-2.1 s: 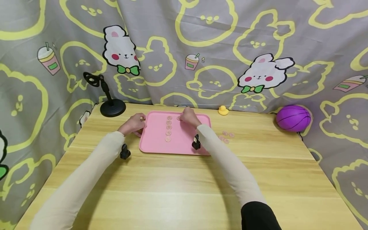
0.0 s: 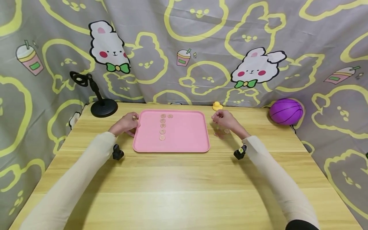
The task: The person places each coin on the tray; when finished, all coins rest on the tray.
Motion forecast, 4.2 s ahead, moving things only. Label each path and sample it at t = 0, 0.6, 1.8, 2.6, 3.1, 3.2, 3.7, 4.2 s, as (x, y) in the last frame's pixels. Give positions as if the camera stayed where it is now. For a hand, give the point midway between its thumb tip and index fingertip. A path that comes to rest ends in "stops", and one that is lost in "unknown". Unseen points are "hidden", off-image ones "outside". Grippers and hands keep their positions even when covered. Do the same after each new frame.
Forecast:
round gold coin: (220, 130) (220, 130) (219, 130) (220, 130) (220, 130) (220, 130) (214, 122) (192, 120)
right hand: (214, 118) (224, 122) (220, 129) (221, 130) (221, 131) (221, 131) (215, 122) (193, 121)

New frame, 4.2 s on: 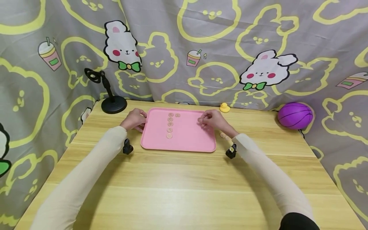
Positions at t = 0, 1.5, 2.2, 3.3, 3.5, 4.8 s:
round gold coin: (200, 120) (178, 120) stops
right hand: (201, 120) (179, 121) (180, 120) (224, 124) (235, 127) (236, 137)

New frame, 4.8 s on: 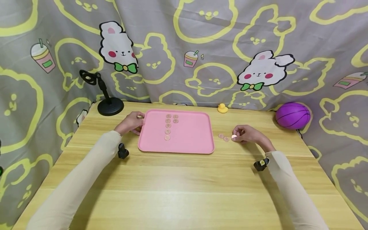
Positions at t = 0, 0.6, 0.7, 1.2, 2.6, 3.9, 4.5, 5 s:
round gold coin: (234, 137) (227, 131) (224, 129) (216, 125) (183, 129) (177, 126) stops
right hand: (234, 138) (229, 129) (226, 128) (217, 125) (184, 129) (178, 127) (182, 126) (199, 124)

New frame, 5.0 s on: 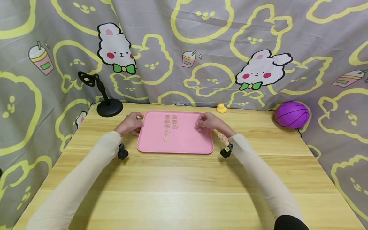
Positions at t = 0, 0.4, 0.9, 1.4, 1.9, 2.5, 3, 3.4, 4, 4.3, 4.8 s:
round gold coin: (220, 135) (220, 135) (220, 135) (220, 136) (221, 134) (221, 131) (213, 128) (204, 128) (189, 133) (181, 132) (176, 133)
right hand: (198, 124) (209, 124) (219, 127) (221, 136) (221, 134) (222, 131) (215, 128) (206, 129) (190, 134) (182, 133) (177, 133)

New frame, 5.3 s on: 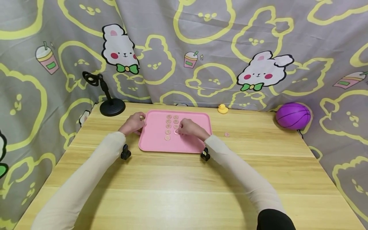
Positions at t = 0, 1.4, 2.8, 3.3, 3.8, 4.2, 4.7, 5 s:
round gold coin: (227, 135) (227, 135) (227, 135) (227, 134) (223, 134) (223, 132) (199, 128) (187, 135)
right hand: (179, 133) (179, 133) (229, 128) (228, 133) (223, 133) (224, 132) (201, 128) (187, 133)

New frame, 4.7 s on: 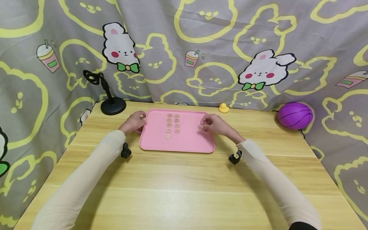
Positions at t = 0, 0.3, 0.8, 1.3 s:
round gold coin: (200, 128) (187, 135) (178, 136) (177, 136)
right hand: (201, 127) (188, 132) (178, 135) (178, 136)

